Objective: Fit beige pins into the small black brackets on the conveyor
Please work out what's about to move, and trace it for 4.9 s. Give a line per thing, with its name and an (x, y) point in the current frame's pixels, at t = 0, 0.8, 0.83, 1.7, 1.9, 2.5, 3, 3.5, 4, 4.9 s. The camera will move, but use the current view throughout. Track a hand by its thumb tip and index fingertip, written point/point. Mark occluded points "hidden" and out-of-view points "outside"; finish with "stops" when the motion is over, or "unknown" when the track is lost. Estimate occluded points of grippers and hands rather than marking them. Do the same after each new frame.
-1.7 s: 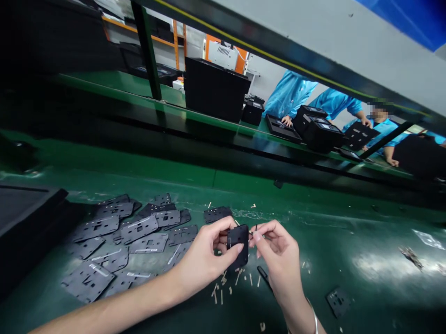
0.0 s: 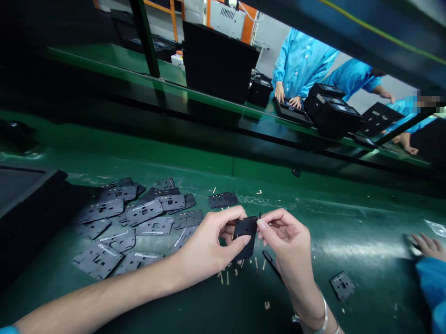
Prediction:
small black bracket: hidden hidden hidden hidden hidden (242, 183) (228, 158) (237, 163) stops
left hand: (250, 236)/(245, 238) (258, 235)/(245, 231) (258, 236)/(246, 232) (245, 230)/(250, 208) (242, 227)/(251, 206) (230, 189)/(238, 176) (227, 174)/(230, 165) (233, 232)/(240, 232) (242, 208)/(237, 225) (241, 219)/(238, 227)
right hand: (258, 221)/(260, 225) (266, 219)/(261, 214) (264, 220)/(262, 218) (259, 229)/(260, 232) (260, 230)/(261, 234) (259, 210)/(256, 211) (256, 221)/(250, 219) (257, 232)/(251, 232) (245, 218)/(240, 220) (244, 215)/(246, 218)

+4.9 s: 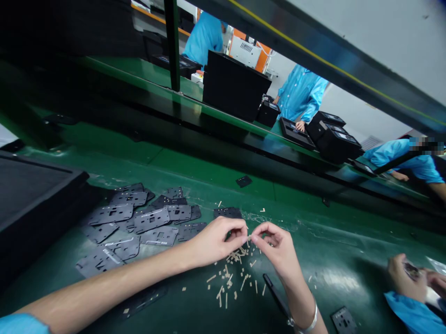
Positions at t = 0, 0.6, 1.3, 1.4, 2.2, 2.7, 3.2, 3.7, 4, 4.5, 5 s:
small black bracket: (137, 136) (137, 136) (137, 136) (137, 136) (137, 136) (137, 136) (137, 136) (137, 136) (137, 136) (183, 139) (220, 174)
small beige-backed black pin: (249, 238) (251, 234) (251, 232) (252, 231) (250, 237) (254, 234) (250, 233) (251, 235) (254, 237) (263, 238) (265, 237)
left hand: (249, 238)/(245, 246) (253, 235)/(251, 244) (250, 233)/(249, 243) (250, 232)/(250, 240) (248, 239)/(248, 249) (244, 236)/(241, 249) (252, 238)/(253, 246) (252, 242)/(249, 253) (244, 235)/(246, 241) (194, 153)/(193, 147) (216, 169)/(214, 173)
right hand: (251, 235)/(252, 238) (254, 234)/(254, 237) (257, 235)/(253, 234) (257, 234)/(253, 233) (253, 239)/(251, 243) (261, 236)/(259, 239) (255, 244)/(248, 239) (255, 237)/(253, 238) (258, 238)/(259, 244) (268, 237)/(268, 245) (269, 237)/(269, 243)

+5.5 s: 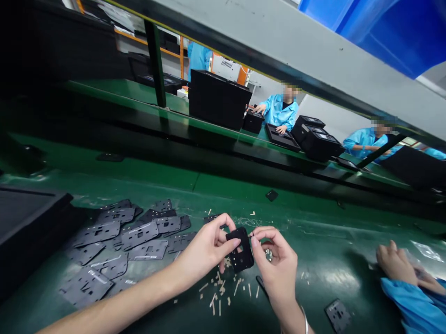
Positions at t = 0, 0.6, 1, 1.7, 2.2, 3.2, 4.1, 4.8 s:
small black bracket: (240, 250) (227, 238) (222, 236) (219, 238) (229, 240) (220, 243) (215, 245) (216, 245)
left hand: (245, 239)/(233, 234) (241, 246)/(233, 244) (241, 247)/(235, 244) (240, 250)/(234, 248) (243, 243)/(233, 239) (238, 242)/(230, 241) (240, 249)/(231, 246) (238, 249)/(230, 247)
right hand: (254, 239)/(253, 243) (251, 240)/(250, 244) (249, 240)/(249, 244) (249, 238)/(249, 242) (254, 232)/(249, 231) (248, 241)/(248, 244) stops

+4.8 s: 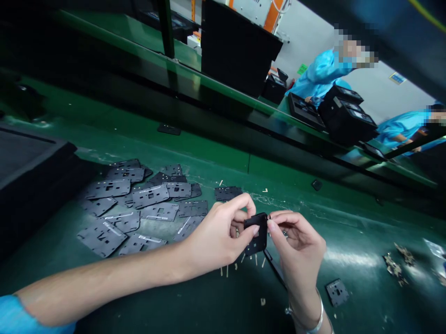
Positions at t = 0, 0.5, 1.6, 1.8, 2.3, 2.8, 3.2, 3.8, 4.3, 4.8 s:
small black bracket: (256, 234) (253, 233) (269, 224) (265, 226) (264, 227) (272, 232) (251, 153) (242, 151) stops
small beige-backed black pin: hidden hidden hidden hidden hidden hidden hidden hidden (250, 228) (270, 224)
left hand: (258, 228)/(250, 225) (258, 227)/(251, 225) (264, 232)/(265, 197) (262, 233)/(268, 197) (247, 223)/(273, 201) (246, 212)/(277, 203) (250, 161)/(251, 151) (229, 197)/(236, 195) (250, 230)/(246, 236) (249, 224)/(245, 235)
right hand: (270, 221)/(272, 224) (269, 219)/(271, 220) (270, 221)/(273, 223) (262, 228)/(268, 229) (261, 236)/(265, 232) (266, 227)/(268, 222) (274, 239)/(270, 241) (267, 224)/(264, 228) (252, 227)/(251, 229) (269, 227)/(266, 231)

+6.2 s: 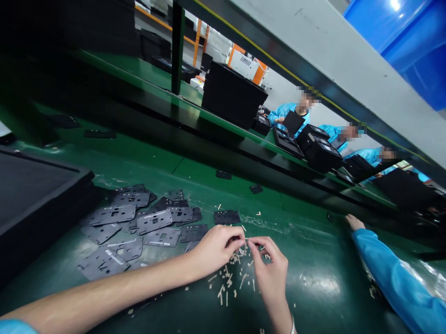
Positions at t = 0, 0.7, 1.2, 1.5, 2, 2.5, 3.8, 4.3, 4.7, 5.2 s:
long black plate: (226, 217) (226, 217) (226, 217) (226, 217) (226, 217) (226, 217) (245, 200) (253, 186) (290, 222) (320, 259)
long black plate: (224, 174) (224, 174) (224, 174) (224, 174) (224, 174) (224, 174) (224, 174) (262, 189) (299, 227) (320, 260)
small beige-backed black pin: (247, 240) (248, 242) (246, 240) (244, 241) (246, 242) (245, 253) hidden hidden hidden hidden
left hand: (244, 240)/(245, 250) (243, 243)/(245, 252) (245, 238)/(245, 244) (243, 242)/(247, 250) (249, 241)/(243, 249) (251, 249)/(243, 256) (243, 204)/(243, 196) (255, 189)/(253, 184) (287, 224)/(286, 216) (297, 243)/(300, 227)
right hand: (253, 244)/(248, 245) (251, 250)/(246, 250) (257, 246)/(252, 242) (247, 250)/(243, 246) (259, 247)/(253, 245) (251, 259)/(247, 257) (265, 271)/(261, 274) unknown

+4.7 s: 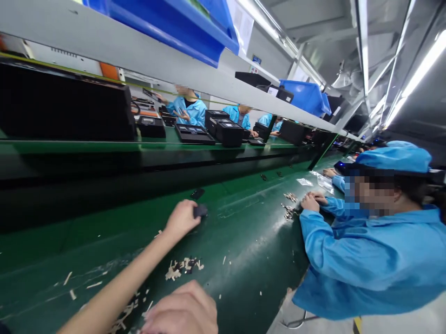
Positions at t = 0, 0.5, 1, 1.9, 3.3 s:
long black plate: (200, 212) (237, 223) stops
long black plate: (200, 213) (237, 225) stops
small beige-backed black pin: hidden hidden hidden (73, 279) (64, 286)
left hand: (197, 215)/(195, 208) (205, 229)/(206, 211) outside (20, 321)/outside (18, 332)/outside

